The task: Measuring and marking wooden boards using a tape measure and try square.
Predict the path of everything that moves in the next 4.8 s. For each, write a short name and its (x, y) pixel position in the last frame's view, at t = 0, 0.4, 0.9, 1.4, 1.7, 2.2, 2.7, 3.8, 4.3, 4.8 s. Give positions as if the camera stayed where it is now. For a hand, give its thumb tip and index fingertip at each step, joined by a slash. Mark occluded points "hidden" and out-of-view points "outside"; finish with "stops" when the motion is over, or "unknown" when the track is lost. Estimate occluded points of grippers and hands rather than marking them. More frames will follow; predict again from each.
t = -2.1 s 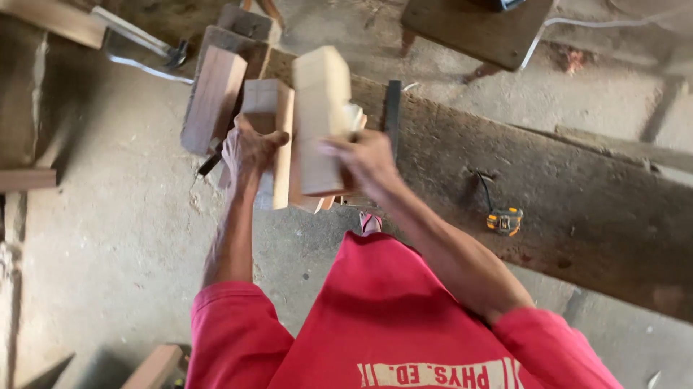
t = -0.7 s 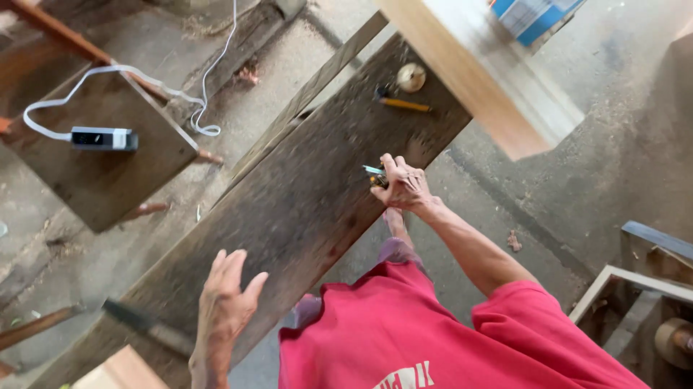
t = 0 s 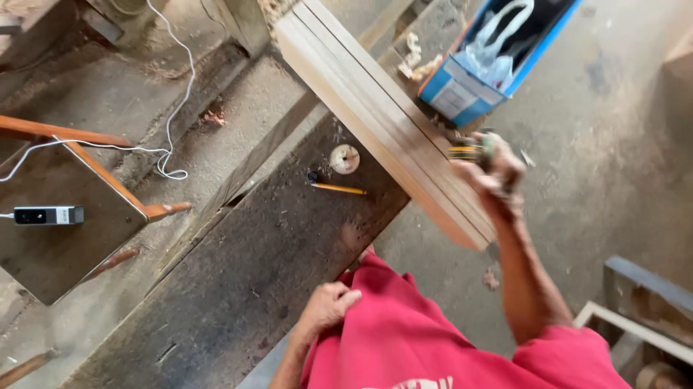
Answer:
bundle of long wooden boards: (384, 124) (384, 124) (384, 124) (384, 124) (384, 124) (401, 134) (389, 141) (266, 388) (171, 374) (173, 317)
teal pen: (411, 173) (489, 123) (474, 130) (475, 118) (456, 16) (376, 35) (329, 46) (252, 212) (238, 224) (240, 196)
yellow and black tape measure: (472, 151) (472, 135) (438, 139) stops
left hand: (358, 293)/(352, 295) (389, 276)/(385, 291) (435, 239)/(454, 245) (444, 224)/(475, 203) (450, 237)/(468, 209) (447, 256)/(459, 226) (480, 238)/(435, 255) outside outside (89, 378)/(111, 376)
right hand: (454, 170)/(464, 149) (469, 133)/(478, 133) (463, 144)/(474, 122) (470, 125)/(473, 104) (445, 18)/(437, 23) unknown

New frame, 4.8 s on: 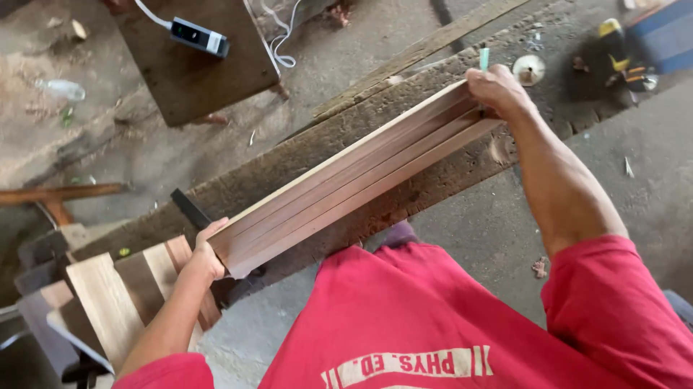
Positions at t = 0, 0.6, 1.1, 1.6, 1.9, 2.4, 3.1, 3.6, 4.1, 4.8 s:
bundle of long wooden boards: (355, 173) (355, 170) (369, 166) (376, 168) (358, 175) (362, 173) (353, 181) (389, 168) (391, 191) (370, 153)
yellow pencil: (501, 112) (501, 112) (501, 112) (480, 113) (495, 105) (552, 89) (487, 155) (442, 111) (411, 153) (375, 120)
teal pen: (484, 62) (505, 110) (507, 103) stops
left hand: (226, 214)/(238, 223) (357, 213)/(314, 151) (390, 184)/(383, 127) (390, 189)/(380, 133) (382, 182)/(371, 132) (327, 202)/(305, 196) (259, 254)/(246, 198) (368, 295)/(318, 268) (432, 265)/(386, 246) (493, 165)/(463, 165)
right hand: (476, 73)/(482, 88) (489, 126)/(514, 124) (513, 112)/(521, 96) (525, 106)/(526, 102) (514, 98)/(514, 99) (532, 105)/(528, 114) (462, 155)/(457, 158) (431, 112)/(429, 122) (415, 184)/(413, 177) (385, 135)/(390, 124)

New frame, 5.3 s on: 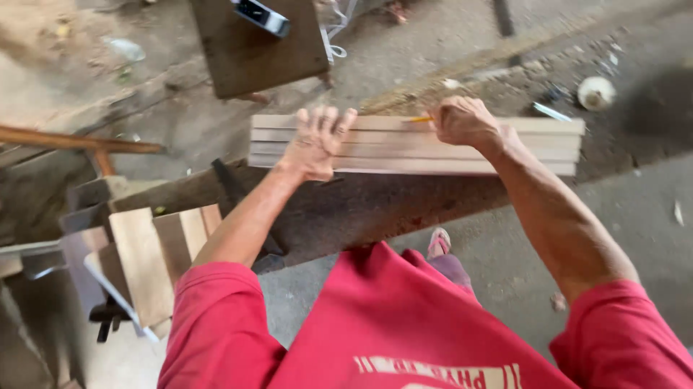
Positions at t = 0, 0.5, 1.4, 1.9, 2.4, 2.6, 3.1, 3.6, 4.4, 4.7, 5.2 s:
bundle of long wooden boards: (414, 145) (411, 173) (392, 172) (400, 167) (399, 166) (401, 167) (398, 167) (397, 165) (395, 167) (399, 167) (424, 164)
yellow pencil: (424, 119) (607, 160) (563, 124) (576, 149) (575, 149) (572, 155) (574, 145) (576, 134) (567, 122) (573, 121) (639, 132)
left hand: (326, 158)/(354, 112) (335, 212)/(348, 158) (238, 209)/(240, 203) (239, 216)/(244, 218) (244, 219)/(243, 213) (243, 221)/(245, 216) (243, 213)/(245, 210) (242, 215)/(231, 203) (242, 204)/(231, 196) (246, 202)/(234, 194) (383, 185)/(341, 140)
right hand: (437, 129)/(442, 131) (591, 151)/(581, 146) (549, 118)/(536, 115) (557, 145)/(548, 134) (558, 148)/(547, 142) (556, 151)/(542, 143) (556, 144)/(546, 133) (556, 136)/(550, 120) (550, 121)/(543, 113) (553, 120)/(546, 109) (622, 124)/(604, 130)

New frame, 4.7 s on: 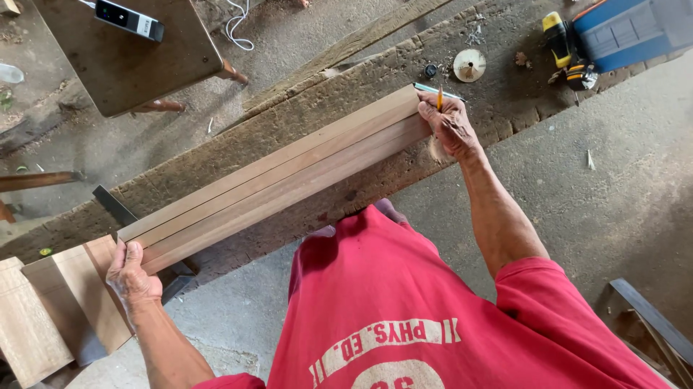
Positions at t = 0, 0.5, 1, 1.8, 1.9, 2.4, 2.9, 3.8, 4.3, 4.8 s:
bundle of long wooden boards: (276, 179) (291, 175) (298, 173) (299, 176) (288, 179) (289, 180) (289, 180) (289, 180) (299, 173) (316, 176)
metal try square: (118, 210) (118, 210) (118, 210) (118, 210) (118, 210) (118, 210) (118, 210) (273, 169) (450, 72) (400, 71)
yellow pencil: (440, 102) (503, 102) (505, 134) (502, 98) (505, 107) (488, 111) (483, 113) (372, 222) (496, 113) (472, 110)
left hand: (133, 243)/(123, 235) (254, 204)/(185, 173) (360, 181)/(336, 116) (359, 178)/(335, 117) (355, 181)/(332, 120) (342, 187)/(308, 129) (189, 271)/(151, 274) (333, 221)/(337, 220) (325, 193)/(313, 134) (341, 199)/(330, 139)
right hand: (419, 103)/(414, 92) (486, 96)/(473, 104) (491, 131)/(488, 138) (491, 102)/(494, 105) (496, 110)/(501, 116) (474, 119)/(475, 125) (466, 126)/(468, 134) (352, 243)/(346, 222) (474, 121)/(471, 122) (456, 119)/(451, 121)

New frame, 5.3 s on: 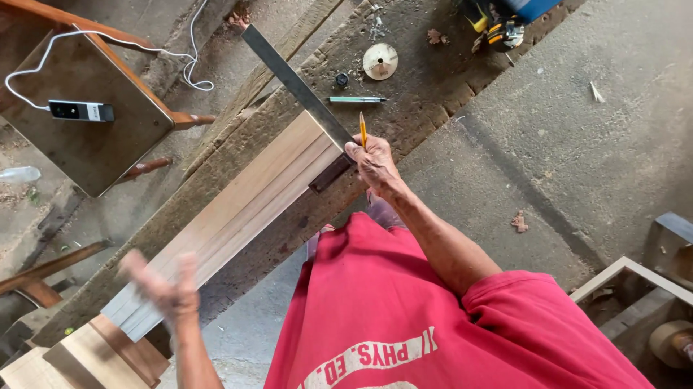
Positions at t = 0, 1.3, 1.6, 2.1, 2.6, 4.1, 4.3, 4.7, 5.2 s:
bundle of long wooden boards: (225, 224) (239, 212) (234, 213) (214, 225) (226, 223) (205, 236) stops
metal try square: (305, 97) (316, 89) (315, 87) (370, 82) (420, 86) (311, 95) (308, 92) (328, 89) (375, 41)
yellow pencil: (363, 131) (364, 127) (366, 127) (421, 124) (459, 135) (360, 136) (358, 136) (376, 119) (398, 74)
left hand: (189, 259)/(126, 255) (132, 312)/(133, 310) (135, 305)/(115, 313) (281, 220)/(226, 165) (279, 218)/(232, 173) (263, 224)/(225, 173) stops
right hand: (348, 143)/(346, 148) (348, 139)/(349, 144) (350, 140)/(350, 144) (402, 132)/(404, 133) (441, 137)/(438, 139) (345, 150)/(345, 151) (344, 149)/(346, 151) (359, 132)/(360, 135) (378, 74)/(380, 83)

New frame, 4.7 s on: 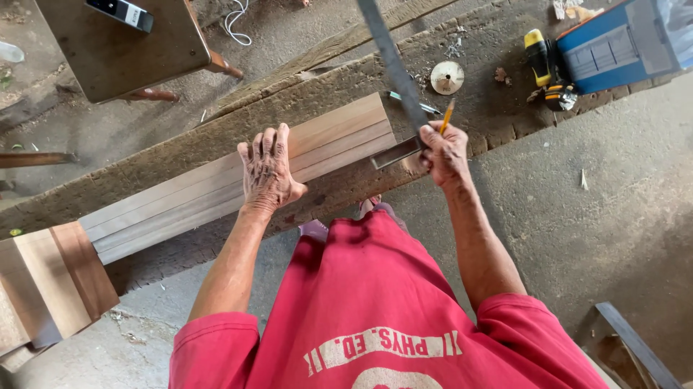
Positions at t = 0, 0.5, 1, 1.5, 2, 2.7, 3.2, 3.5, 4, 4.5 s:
metal try square: (401, 78) (463, 49) (450, 49) (488, 90) (484, 82) (480, 78) (474, 78) (472, 86) (352, 110) (307, 118)
yellow pencil: (445, 120) (476, 85) (468, 87) (511, 141) (505, 138) (497, 141) (495, 141) (497, 144) (410, 167) (375, 185)
left hand: (300, 186)/(282, 126) (301, 186)/(283, 125) (300, 188)/(283, 126) (303, 187)/(283, 124) (304, 184)/(285, 122) (303, 186)/(283, 122) (303, 185)/(281, 122) (304, 185)/(284, 121) (315, 178)/(282, 121) (302, 159)/(292, 134)
right hand: (424, 127)/(422, 131) (456, 80)/(455, 88) (450, 82)/(448, 86) (490, 137)/(490, 140) (486, 134)/(486, 138) (477, 139)/(477, 135) (477, 140)/(477, 135) (478, 145)/(479, 139) (394, 173)/(391, 165) (371, 196)/(363, 192)

